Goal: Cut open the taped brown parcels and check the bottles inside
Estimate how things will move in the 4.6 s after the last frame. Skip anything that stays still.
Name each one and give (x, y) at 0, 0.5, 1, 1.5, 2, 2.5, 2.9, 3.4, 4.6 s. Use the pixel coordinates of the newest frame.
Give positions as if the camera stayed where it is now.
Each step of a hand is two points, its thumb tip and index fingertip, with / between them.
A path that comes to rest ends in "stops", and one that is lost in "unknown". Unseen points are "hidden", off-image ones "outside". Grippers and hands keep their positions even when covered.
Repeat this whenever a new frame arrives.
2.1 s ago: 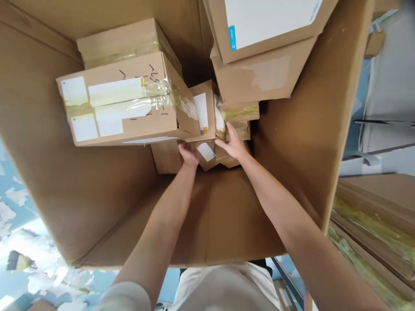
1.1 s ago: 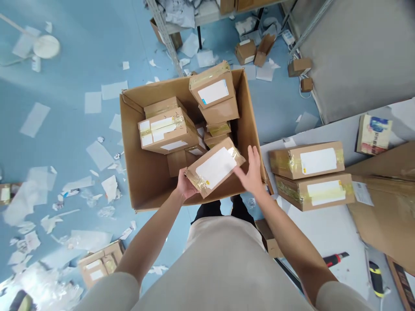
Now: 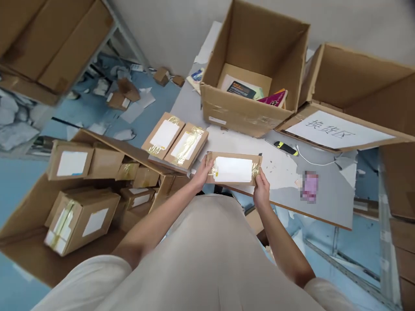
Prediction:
small taped brown parcel: (233, 169) (233, 161) (233, 159) (234, 159) (234, 158) (238, 162) stops
right hand: (257, 175)/(257, 166) (251, 170)/(250, 165) (244, 176)/(246, 171) (252, 166)/(248, 171) (244, 179)/(247, 166) (256, 168)/(253, 177) (259, 171)/(254, 170) (252, 170)/(250, 173) (256, 167)/(253, 172)

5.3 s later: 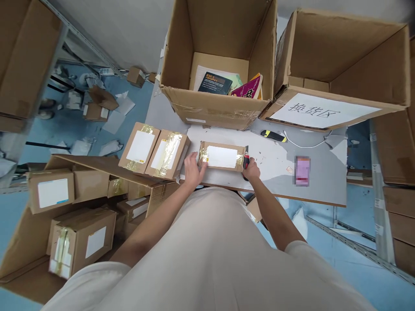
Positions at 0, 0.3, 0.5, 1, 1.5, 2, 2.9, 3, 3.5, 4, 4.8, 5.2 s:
small taped brown parcel: (222, 157) (221, 157) (222, 156) (221, 155) (222, 157) (221, 156) (221, 155) (221, 155) (222, 156) (223, 157) (226, 156) (230, 154)
red and black utility knife: (246, 160) (242, 151) (219, 157) (214, 154) (215, 155) (217, 154) (219, 153) (219, 153) (215, 154) (220, 157) (272, 168) (253, 162)
left hand: (205, 163)/(199, 153) (209, 169)/(214, 164) (209, 169)/(214, 164) (210, 168)/(213, 163) (210, 168)/(214, 163) (209, 168)/(214, 163) (209, 168)/(214, 164) (209, 168)/(214, 164) (209, 168)/(214, 164) (209, 168)/(215, 165) (214, 168)/(218, 163) (226, 168)/(227, 141)
right hand: (243, 168)/(250, 160) (246, 161)/(244, 145) (229, 163)/(216, 155) (229, 157)/(212, 152) (225, 156)/(210, 153) unknown

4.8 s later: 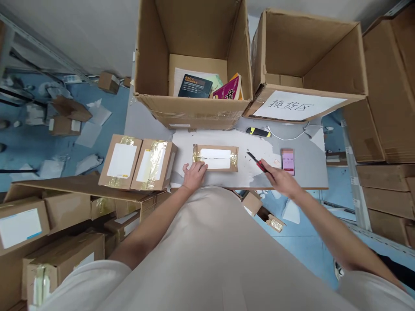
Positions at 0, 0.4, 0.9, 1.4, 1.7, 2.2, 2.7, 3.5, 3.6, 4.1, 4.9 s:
red and black utility knife: (260, 164) (242, 161) (239, 157) (248, 170) (234, 164) (237, 172) (244, 157) (235, 159) (236, 160) (237, 166) (242, 164)
left hand: (205, 172)/(208, 166) (216, 170)/(214, 142) (216, 167)/(212, 141) (218, 166)/(212, 140) (216, 164)/(202, 148) (207, 148)/(204, 135) (197, 153)/(192, 154) (215, 174)/(211, 146) (215, 173)/(211, 146) (215, 173)/(211, 146) (203, 175)/(190, 161)
right hand: (267, 174)/(261, 160) (248, 174)/(245, 158) (247, 172)/(241, 153) (253, 180)/(250, 164) (234, 165)/(237, 157) (235, 173)/(235, 171) (241, 158)/(242, 155) (242, 173)/(238, 156) (242, 176)/(237, 158) (247, 183)/(241, 164) (240, 167)/(239, 164)

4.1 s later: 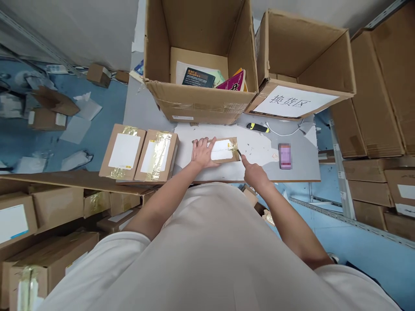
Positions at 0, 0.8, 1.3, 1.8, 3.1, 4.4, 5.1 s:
red and black utility knife: (241, 157) (245, 156) (244, 152) hidden (223, 157) (253, 158) (261, 172)
left hand: (220, 165)/(216, 138) (207, 167)/(194, 153) (201, 153)/(200, 157) (202, 165)/(198, 165) (211, 168)/(214, 165) (220, 165)/(215, 141) (220, 165)/(215, 141)
right hand: (251, 173)/(245, 156) (244, 159)/(242, 156) (243, 155)/(240, 153) unknown

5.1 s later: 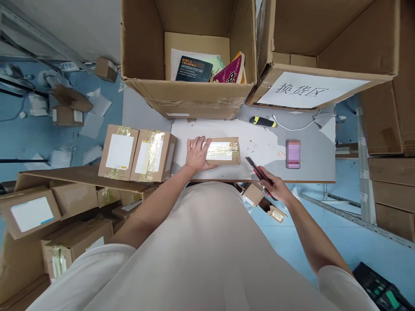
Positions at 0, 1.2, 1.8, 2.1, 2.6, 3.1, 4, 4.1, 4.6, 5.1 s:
red and black utility knife: (259, 175) (239, 166) (248, 156) (248, 158) (248, 157) (249, 156) (253, 157) (252, 159) (248, 153) (250, 168)
left hand: (216, 166)/(210, 140) (204, 138)/(200, 129) (208, 161)/(201, 135) (212, 164)/(206, 134) unknown
right hand: (261, 182)/(259, 167) (239, 166)/(237, 165) (246, 157)/(248, 146) (247, 162)/(249, 148) (246, 159)/(250, 147) (248, 161)/(247, 147) (255, 169)/(260, 154) (252, 167)/(257, 154) (245, 160)/(252, 148) (224, 137)/(222, 134)

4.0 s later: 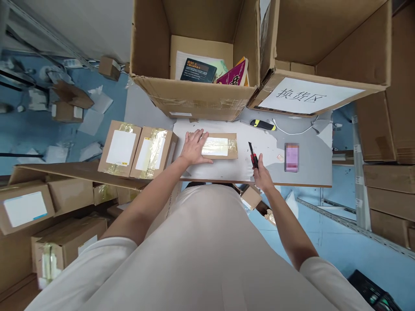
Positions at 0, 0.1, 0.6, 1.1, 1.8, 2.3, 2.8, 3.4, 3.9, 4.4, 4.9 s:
red and black utility knife: (254, 158) (251, 160) (248, 154) (249, 169) stops
left hand: (212, 161)/(208, 133) (212, 161)/(208, 135) (212, 174)/(212, 157) (212, 176)/(212, 157) (196, 160)/(196, 137) (197, 155)/(204, 151) (206, 165)/(197, 137) (202, 165)/(188, 136) unknown
right hand: (255, 169)/(261, 155) (252, 167)/(257, 155) (245, 160)/(252, 149) (226, 137)/(224, 133) (227, 159)/(224, 154) (228, 156)/(220, 154) (229, 161)/(231, 143) (231, 153)/(232, 144) (231, 152)/(227, 137) (213, 153)/(213, 141) (210, 148)/(208, 133)

